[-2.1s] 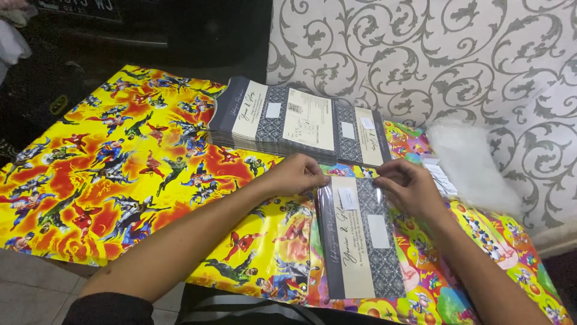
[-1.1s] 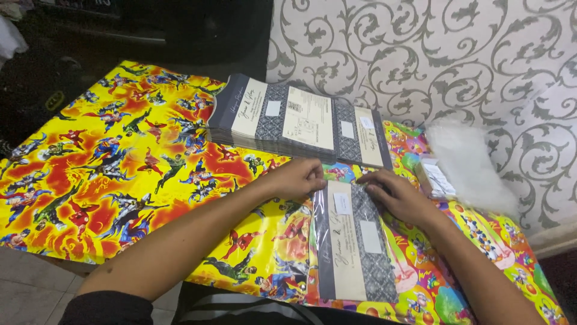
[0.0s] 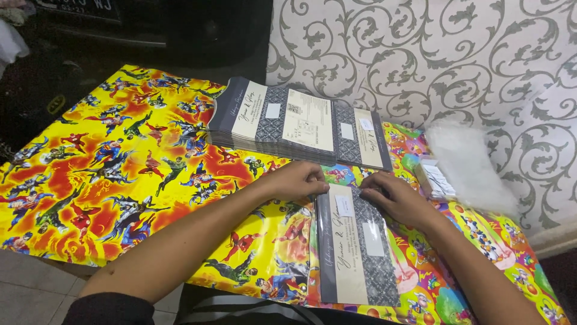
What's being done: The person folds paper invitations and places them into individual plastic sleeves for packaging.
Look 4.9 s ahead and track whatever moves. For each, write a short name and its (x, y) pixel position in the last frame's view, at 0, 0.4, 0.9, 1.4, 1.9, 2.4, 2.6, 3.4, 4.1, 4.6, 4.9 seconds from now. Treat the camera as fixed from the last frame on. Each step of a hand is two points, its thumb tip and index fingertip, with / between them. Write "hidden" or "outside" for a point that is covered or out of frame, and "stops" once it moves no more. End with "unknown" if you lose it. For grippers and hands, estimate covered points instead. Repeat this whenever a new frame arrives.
navy and cream invitation in plastic sleeve: (357, 242) (358, 243) (360, 245) (359, 245) (358, 246) (358, 248) (357, 249) (365, 245) (357, 234) (348, 170) (369, 147)
left hand: (327, 190)/(322, 189) (325, 191)/(320, 189) (326, 193)/(320, 192) (324, 192)/(318, 193) (325, 191)/(318, 196) (326, 191)/(317, 201) (327, 193)/(316, 203) (328, 191)/(315, 200) (325, 179)/(313, 186) (309, 131)/(301, 142) (316, 135)/(305, 139)
right hand: (365, 193)/(359, 189) (366, 195)/(362, 191) (367, 194)/(364, 192) (368, 194)/(367, 196) (370, 190)/(368, 198) (372, 190)/(375, 204) (372, 191)/(377, 207) (375, 189)/(393, 189) (372, 186)/(369, 185) (384, 190)/(378, 170) (387, 167)/(402, 147)

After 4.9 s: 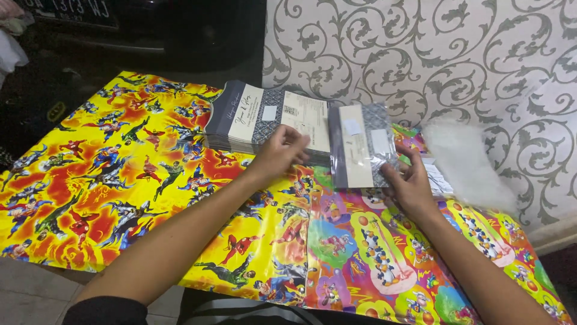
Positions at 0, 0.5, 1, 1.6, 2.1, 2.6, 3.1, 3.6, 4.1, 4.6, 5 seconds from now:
navy and cream invitation in plastic sleeve: (363, 145) (366, 145) (361, 137) (355, 134) stops
navy and cream paper invitation: (273, 114) (273, 114) (273, 114) (273, 114) (274, 115) (277, 111) (305, 110) (321, 195) (333, 220) (342, 227) (341, 234)
left hand: (311, 135)/(300, 139) (294, 150)/(297, 136) (294, 150)/(291, 132) (297, 151)/(293, 132) (294, 147)/(294, 134) (283, 136)/(289, 124) (274, 95)/(262, 77) (290, 141)/(301, 140) (317, 198)/(315, 181) (323, 206)/(325, 190) (327, 210)/(326, 197)
right hand: (383, 166)/(397, 146) (367, 174)/(397, 140) (366, 171)/(377, 157) (368, 170)/(366, 158) (369, 170)/(367, 158) (369, 171)/(370, 151) (369, 170)/(375, 150) (378, 175)/(382, 148) (371, 171)/(377, 150) (352, 196)/(348, 190) (352, 199)/(349, 193)

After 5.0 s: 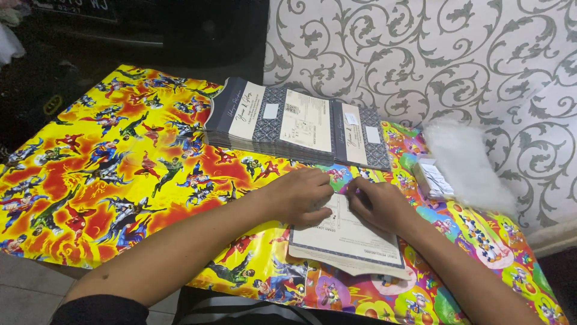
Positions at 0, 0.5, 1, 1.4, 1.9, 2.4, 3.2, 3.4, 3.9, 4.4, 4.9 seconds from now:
right hand: (353, 198)/(351, 192) (344, 206)/(340, 200) (343, 204)/(339, 198) (344, 199)/(341, 196) (349, 196)/(342, 193) (351, 198)/(341, 193) (350, 200)/(339, 198) (350, 200)/(339, 197) (350, 202)/(338, 197) (354, 201)/(345, 198) (393, 210)/(385, 206)

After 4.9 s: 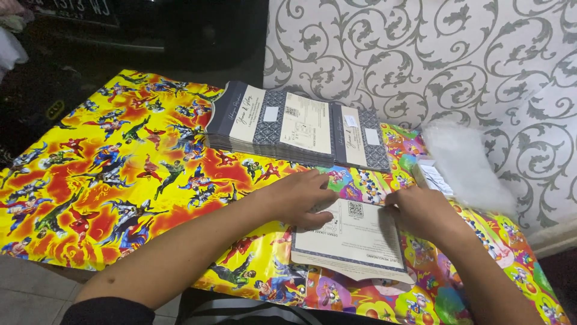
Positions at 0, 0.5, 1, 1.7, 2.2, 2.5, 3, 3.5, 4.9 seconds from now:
navy and cream paper invitation: (346, 238) (347, 237) (348, 233) (344, 238) (343, 238) (343, 235) (342, 240) (342, 239) (335, 208)
left hand: (331, 216)/(330, 202) (333, 216)/(329, 199) (324, 210)/(310, 193) (345, 212)/(325, 189) (342, 222)/(320, 198) (343, 217)/(322, 196) (343, 219)/(326, 196) (341, 220)/(328, 196) (332, 232)/(326, 193)
right hand: (393, 210)/(385, 207) (371, 207)/(359, 199) (366, 211)/(349, 204) (346, 206)/(337, 196) (360, 209)/(356, 205) (384, 211)/(381, 208) (353, 214)/(338, 205) (379, 211)/(376, 207) (350, 230)/(348, 221)

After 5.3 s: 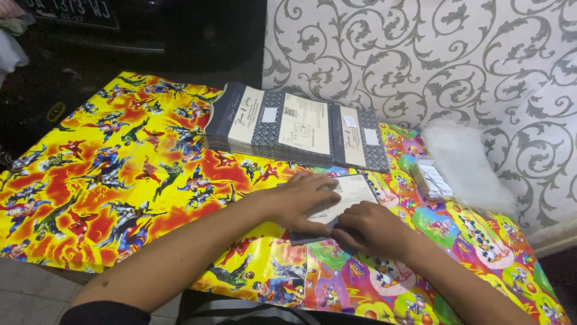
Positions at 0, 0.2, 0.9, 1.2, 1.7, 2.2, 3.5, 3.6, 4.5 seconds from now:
left hand: (330, 234)/(337, 199) (330, 236)/(338, 200) (328, 238)/(338, 201) (328, 234)/(338, 200) (319, 226)/(335, 199) (322, 228)/(336, 199) (299, 248)/(335, 203) (295, 249)/(335, 201) (309, 244)/(334, 205)
right hand: (337, 231)/(343, 233) (350, 232)/(356, 239) (385, 229)/(396, 238) (340, 233)/(354, 241) (324, 246)/(329, 245) (317, 245)/(321, 248) (393, 229)/(414, 241) (393, 228)/(413, 240) (367, 212)/(376, 227)

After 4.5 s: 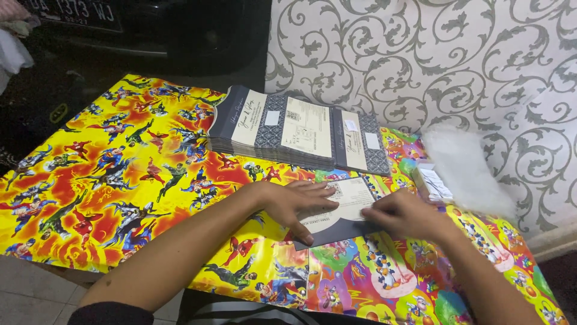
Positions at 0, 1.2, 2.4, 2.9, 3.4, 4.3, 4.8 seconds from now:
navy and cream paper invitation: (339, 211) (340, 209) (334, 213) (331, 214) (328, 214) (316, 211) (309, 213)
left hand: (311, 245)/(335, 206) (309, 249)/(335, 205) (289, 241)/(319, 188) (305, 230)/(319, 186) (329, 247)/(333, 204) (286, 231)/(313, 182) (275, 226)/(308, 181)
right hand: (368, 213)/(378, 228) (395, 217)/(410, 221) (367, 246)/(356, 185) (375, 249)/(356, 192) (340, 249)/(339, 197) (338, 244)/(339, 194) (321, 247)/(318, 201)

